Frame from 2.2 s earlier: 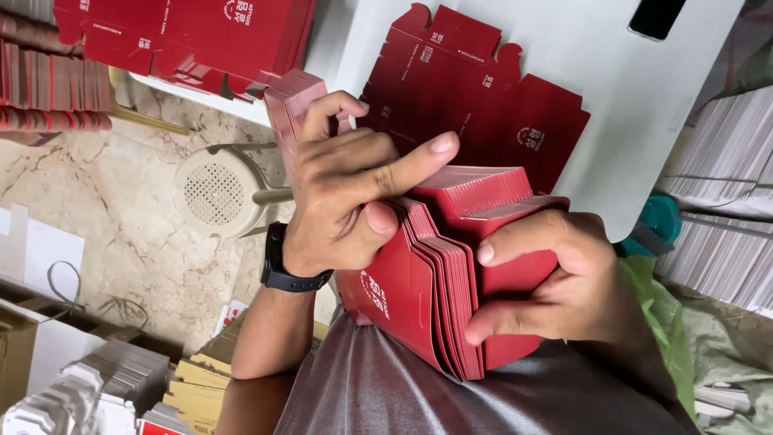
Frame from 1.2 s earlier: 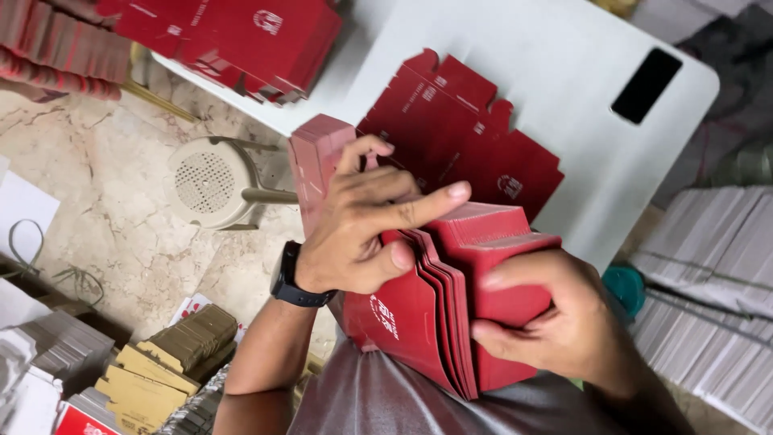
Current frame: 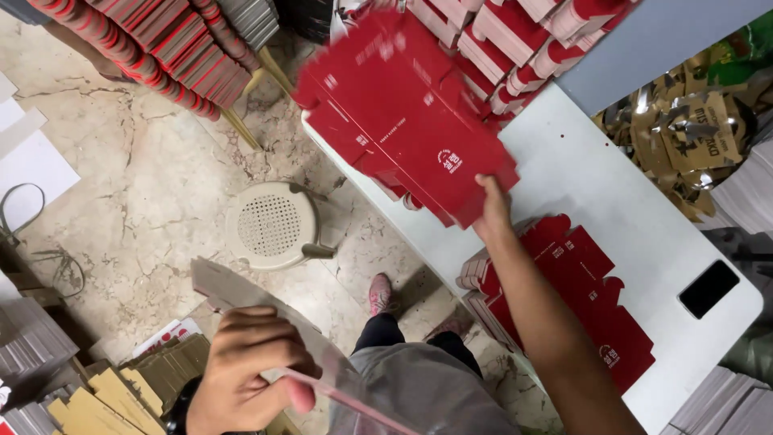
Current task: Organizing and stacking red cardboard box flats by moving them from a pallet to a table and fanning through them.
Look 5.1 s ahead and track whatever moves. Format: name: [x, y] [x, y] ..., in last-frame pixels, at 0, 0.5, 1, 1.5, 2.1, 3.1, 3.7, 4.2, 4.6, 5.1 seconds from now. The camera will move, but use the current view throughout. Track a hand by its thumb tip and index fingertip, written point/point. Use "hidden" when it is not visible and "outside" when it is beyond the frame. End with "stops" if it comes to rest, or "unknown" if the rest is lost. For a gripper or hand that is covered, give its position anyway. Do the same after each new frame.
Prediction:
stack of red box flats: [405, 121] [410, 120] [410, 120] [404, 136] [418, 138] [402, 155] [389, 171] [623, 350] [593, 333] [600, 356]
thin bunch of red box flats: [302, 344] [388, 269] [586, 315] [586, 302] stops
left hand: [315, 403]/[315, 380] [575, 302]/[539, 294] [601, 305]/[601, 277] [362, 48]/[339, 33] [386, 42]/[348, 36] [346, 71]/[348, 38] [351, 104]/[337, 68] [584, 253]/[595, 218] [580, 294]/[581, 246] [595, 307]/[592, 231]
right hand: [482, 177]/[480, 164] [563, 361]/[532, 282] [632, 385]/[635, 372] [499, 216]/[505, 212] [472, 154]/[469, 174] [442, 203]/[481, 203] [491, 262]/[526, 256] [679, 406]/[675, 411] [641, 414]/[714, 422] outside

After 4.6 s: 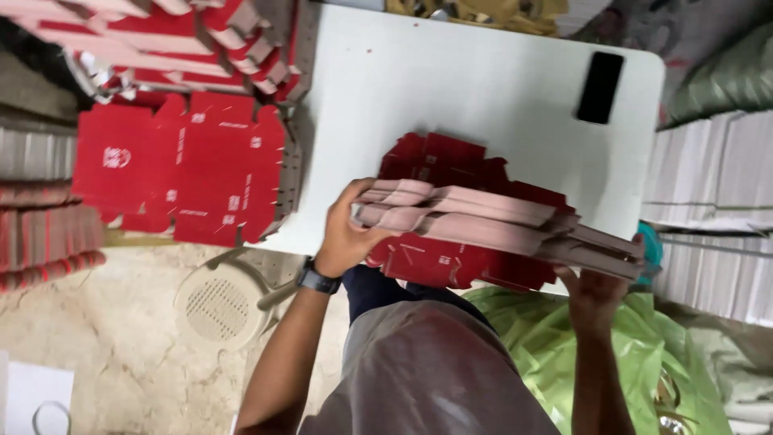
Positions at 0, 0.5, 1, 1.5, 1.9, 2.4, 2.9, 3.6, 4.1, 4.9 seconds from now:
stack of red box flats: [489, 224] [498, 250] [497, 240] [499, 245] [485, 216] [142, 171] [171, 161] [163, 155] [170, 160] [170, 160]
left hand: [402, 231]/[379, 182] [412, 240]/[353, 175] [393, 236]/[362, 171] [391, 221]/[370, 167] [344, 217]/[335, 187] [50, 159]/[56, 174] [87, 150]/[92, 162] [77, 143]/[91, 151] [370, 195]/[360, 171] [386, 199]/[360, 199]
right hand: [566, 270]/[629, 235] [578, 289]/[668, 258] [583, 282]/[645, 249] [586, 276]/[640, 243] [598, 261]/[617, 237] [229, 171]/[251, 153] [205, 139]/[246, 149] [292, 173]/[316, 168] [561, 237]/[602, 249] [539, 241]/[555, 237]

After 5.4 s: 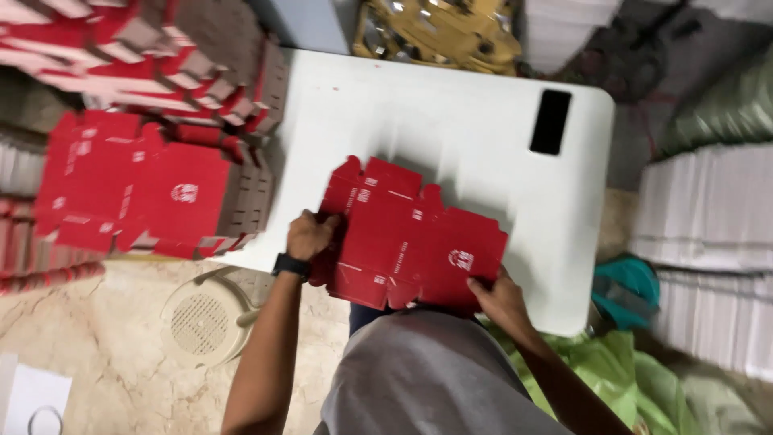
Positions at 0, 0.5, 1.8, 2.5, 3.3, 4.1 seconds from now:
stack of red box flats: [408, 242] [430, 272] [412, 240] [375, 265] [352, 309] [332, 320]
left hand: [338, 215]/[314, 219] [349, 291]/[324, 286] [331, 247]/[301, 216] [230, 207]/[277, 192] [257, 263]/[300, 238] [223, 266]/[298, 235]
right hand: [471, 276]/[492, 267] [499, 278]/[502, 252] [529, 272]/[555, 244] [528, 288]/[521, 211] [390, 264]/[371, 232] [381, 281]/[377, 263]

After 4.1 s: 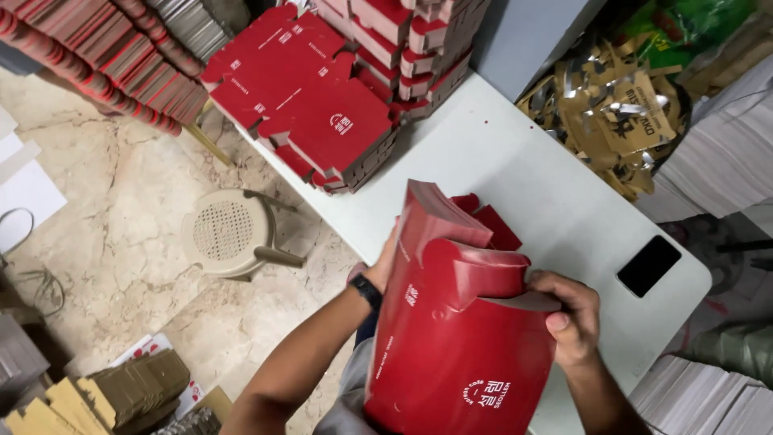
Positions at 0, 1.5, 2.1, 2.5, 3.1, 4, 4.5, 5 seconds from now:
stack of red box flats: [459, 320] [476, 399] [482, 399] [493, 388] [500, 389] [494, 393] [490, 391] [497, 388]
left hand: [388, 213]/[453, 228] [445, 417]/[422, 321] [423, 424]/[418, 317] [440, 416]/[436, 312] [453, 413]/[445, 307] [456, 424]/[445, 316] [460, 423]/[447, 315] [464, 416]/[454, 312]
right hand: [563, 320]/[523, 297] outside/[538, 375] outside/[542, 379] [559, 407]/[579, 345] outside/[559, 400] outside/[560, 410] outside/[550, 403] outside/[563, 410]

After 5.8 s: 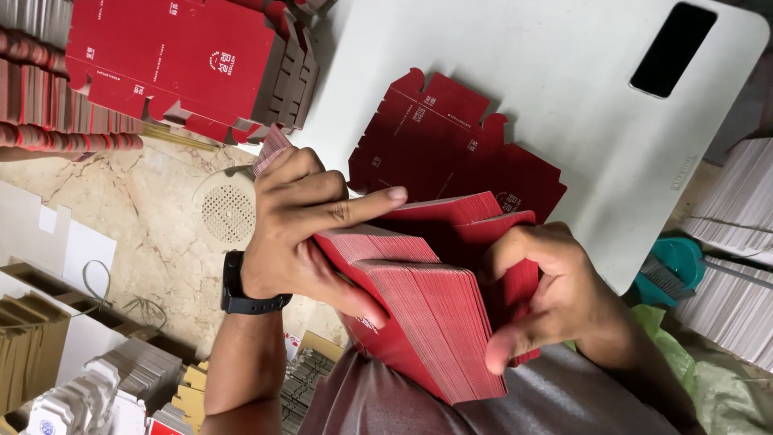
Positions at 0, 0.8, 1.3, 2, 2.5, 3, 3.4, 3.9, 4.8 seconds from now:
left hand: [378, 333]/[394, 192] [380, 342]/[391, 199] [388, 342]/[398, 194] [400, 345]/[404, 196] [395, 347]/[399, 199] [402, 342]/[401, 188] [394, 341]/[395, 191] [388, 343]/[392, 192] [400, 340]/[391, 180]
right hand: [509, 367]/[495, 282] [490, 346]/[504, 296] [491, 356]/[494, 281] [501, 332]/[482, 280] [490, 350]/[487, 276] [486, 308]/[479, 280] [477, 355]/[478, 276] [473, 350]/[477, 282] [465, 353]/[475, 263]

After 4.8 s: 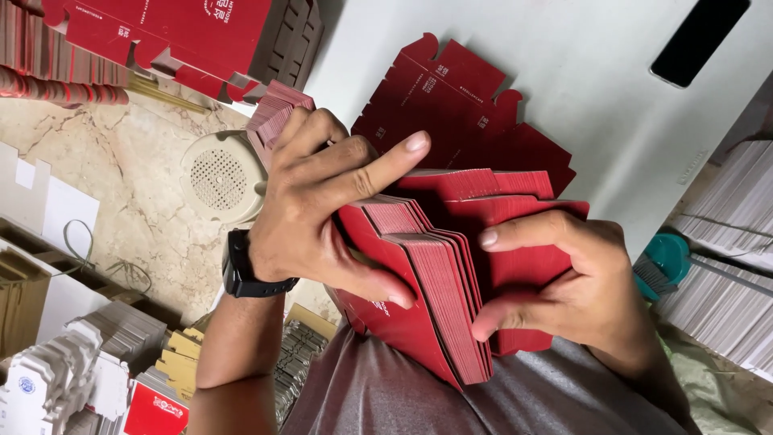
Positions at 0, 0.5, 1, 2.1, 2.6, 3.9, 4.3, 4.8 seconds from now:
stack of red box flats: [417, 260] [422, 256] [428, 247] [429, 243] [424, 242] [439, 234] [505, 191] [609, 183]
thin bunch of red box flats: hidden hidden hidden hidden hidden hidden [376, 253] [431, 109]
left hand: [409, 317]/[414, 141] [403, 316]/[415, 143] [426, 306]/[426, 134] [413, 309]/[422, 137] [430, 307]/[431, 125] [443, 291]/[472, 170] [412, 301]/[406, 212] [570, 109]/[539, 80]
right hand: [476, 334]/[494, 240] [478, 326]/[493, 241] [496, 274]/[489, 258] [478, 321]/[491, 258] [476, 334]/[492, 242] [482, 221]/[515, 181] [541, 238]/[550, 231] unknown

